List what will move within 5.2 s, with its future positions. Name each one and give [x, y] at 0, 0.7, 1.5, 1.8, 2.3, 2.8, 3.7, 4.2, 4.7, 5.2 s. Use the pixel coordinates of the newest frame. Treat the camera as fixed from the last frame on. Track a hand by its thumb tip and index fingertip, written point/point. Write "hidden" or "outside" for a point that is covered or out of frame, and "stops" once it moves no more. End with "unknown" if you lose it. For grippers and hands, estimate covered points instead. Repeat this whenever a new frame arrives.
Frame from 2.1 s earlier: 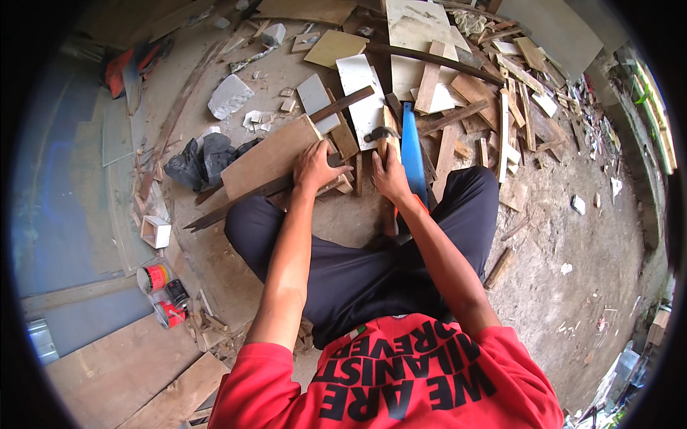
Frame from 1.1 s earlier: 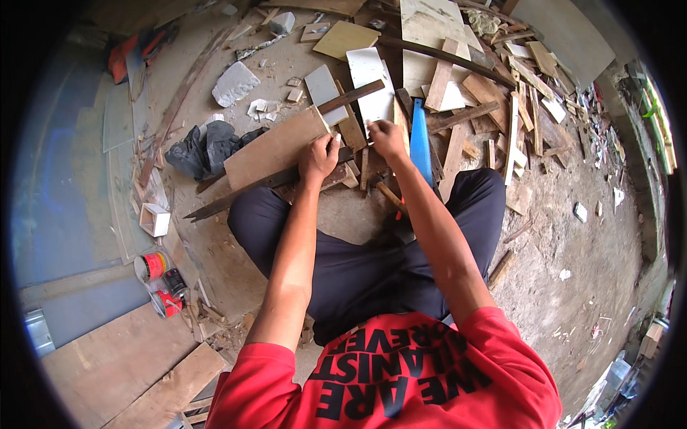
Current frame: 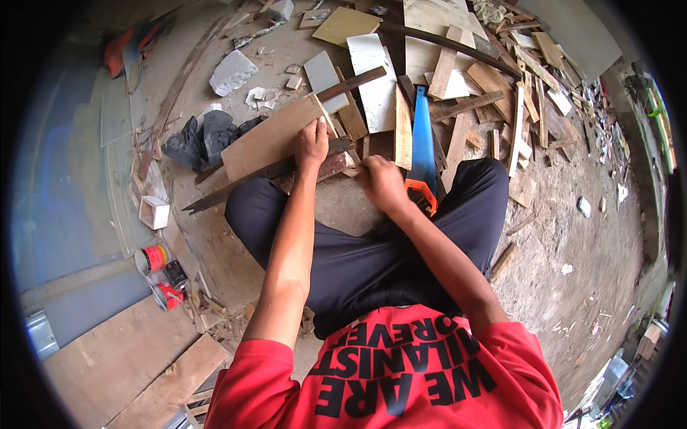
claw hammer with wooden handle: hidden hidden [380, 184] [380, 179] [392, 160] [416, 167] [395, 173] [376, 204] stops
long dark wood strip with splintered tip: [268, 173] [272, 171] [263, 168] [252, 144] [268, 166] [275, 166] [197, 134] [233, 112] [331, 145] [356, 134]
left hand: [324, 118]/[326, 130] [328, 120]/[329, 131] [339, 138]/[319, 124] [288, 120]/[268, 121] [334, 134]/[325, 121] [345, 137]/[339, 128] [222, 108]/[213, 120] [59, 218]/[80, 206] [162, 168]/[186, 152] [264, 125]/[274, 123]
right hand: [360, 171]/[365, 167] [352, 142]/[361, 145] [375, 192]/[378, 187] [371, 187]/[379, 182] [397, 157]/[380, 159] [414, 177]/[399, 185] [389, 156]/[397, 143] [418, 129]/[394, 125] [451, 143]/[432, 128] [451, 138]/[437, 127]

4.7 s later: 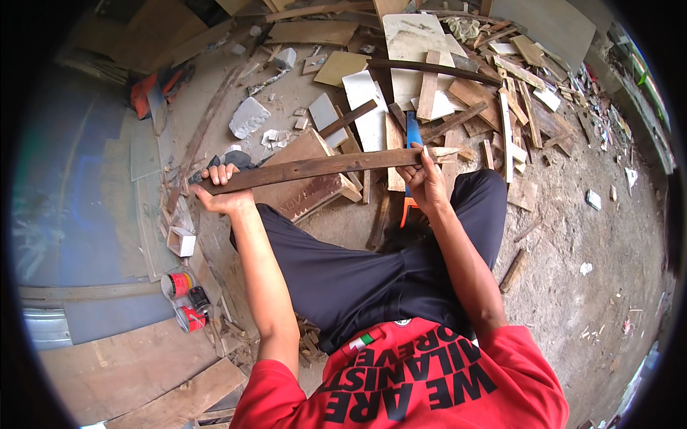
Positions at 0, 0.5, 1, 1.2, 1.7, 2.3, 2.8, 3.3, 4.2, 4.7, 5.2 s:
long dark wood strip with splintered tip: [320, 166] [344, 158] [282, 172] [296, 173] [304, 171] [289, 159] [290, 143] [317, 153] [321, 156] stops
shorter dark wood batten: [399, 118] [399, 118] [399, 118] [428, 162] [414, 141] [312, 126] [275, 139] [276, 134] [268, 138] [269, 139] [277, 134]
left hand: [187, 190]/[206, 177] [269, 157]/[279, 157] [252, 160]/[246, 165] [265, 159]/[259, 160] [273, 156]/[267, 154] [269, 157]/[280, 144] [293, 152]/[312, 138] [301, 148]/[319, 135] [308, 146]/[320, 137] [310, 146]/[322, 136] [324, 148]/[329, 138]
right hand: [426, 152]/[411, 144] [427, 149]/[417, 142] [403, 177]/[409, 177] [424, 172]/[432, 165] [419, 166]/[433, 166] [356, 183]/[366, 167] [343, 191]/[349, 166] [350, 181]/[349, 162] [345, 176]/[343, 160] [347, 176]/[344, 163] [348, 181]/[348, 167]

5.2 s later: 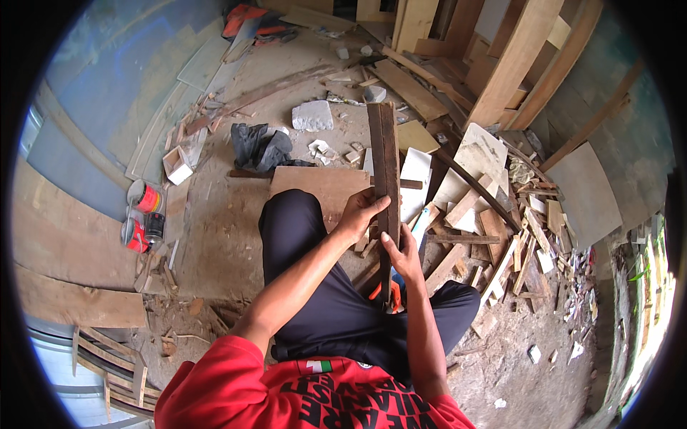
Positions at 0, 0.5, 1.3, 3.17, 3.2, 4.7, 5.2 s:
long dark wood strip with splintered tip: [381, 204] [391, 206] [353, 212] [377, 218] [376, 220] [373, 216] [380, 216]
shorter dark wood batten: [391, 172] [407, 187] [351, 179] [341, 197] [341, 200] [342, 205] [349, 206]
left hand: [387, 199]/[393, 194] [396, 221]/[401, 209] [362, 186]/[365, 184] [308, 175]/[300, 173] [303, 176]/[292, 173] [285, 188]/[280, 194] [289, 188]/[282, 194]
right hand: [383, 236]/[386, 224] [379, 244]/[390, 227] [355, 245]/[371, 231] [379, 228]/[387, 215] [379, 230]/[386, 217] [390, 229]/[395, 205] [396, 225]/[402, 210]

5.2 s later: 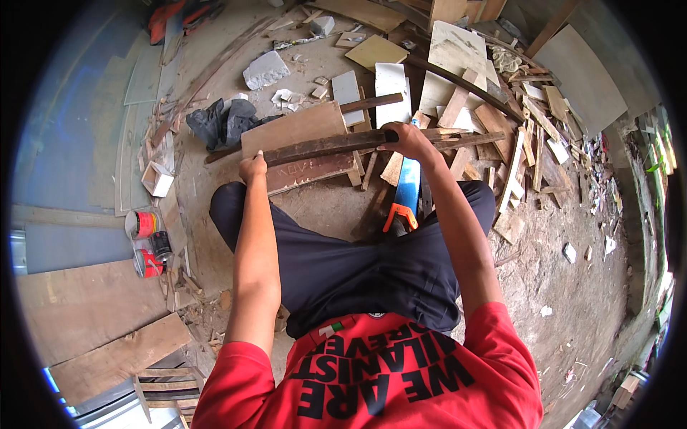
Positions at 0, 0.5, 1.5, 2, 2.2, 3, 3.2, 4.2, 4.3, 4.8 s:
shorter dark wood batten: [326, 144] [321, 144] [319, 145] [323, 145] [319, 144] [310, 148] [310, 149] [311, 150] [310, 149] [317, 148]
left hand: [261, 151]/[257, 159] [259, 151]/[254, 157] [255, 154]/[256, 157] [260, 153]/[260, 156] [256, 154]/[256, 156] [344, 148]/[335, 128] [352, 152]/[339, 135] [352, 151]/[339, 134] [347, 142]/[335, 129] [261, 156]/[262, 164]
right hand: [383, 147]/[383, 128] [376, 149]/[377, 125] [373, 150]/[375, 129] [377, 152]/[377, 125] [365, 152]/[362, 127] [366, 150]/[359, 131] [367, 153]/[363, 132] [365, 154]/[362, 134] [364, 153]/[361, 133] [368, 152]/[365, 129]

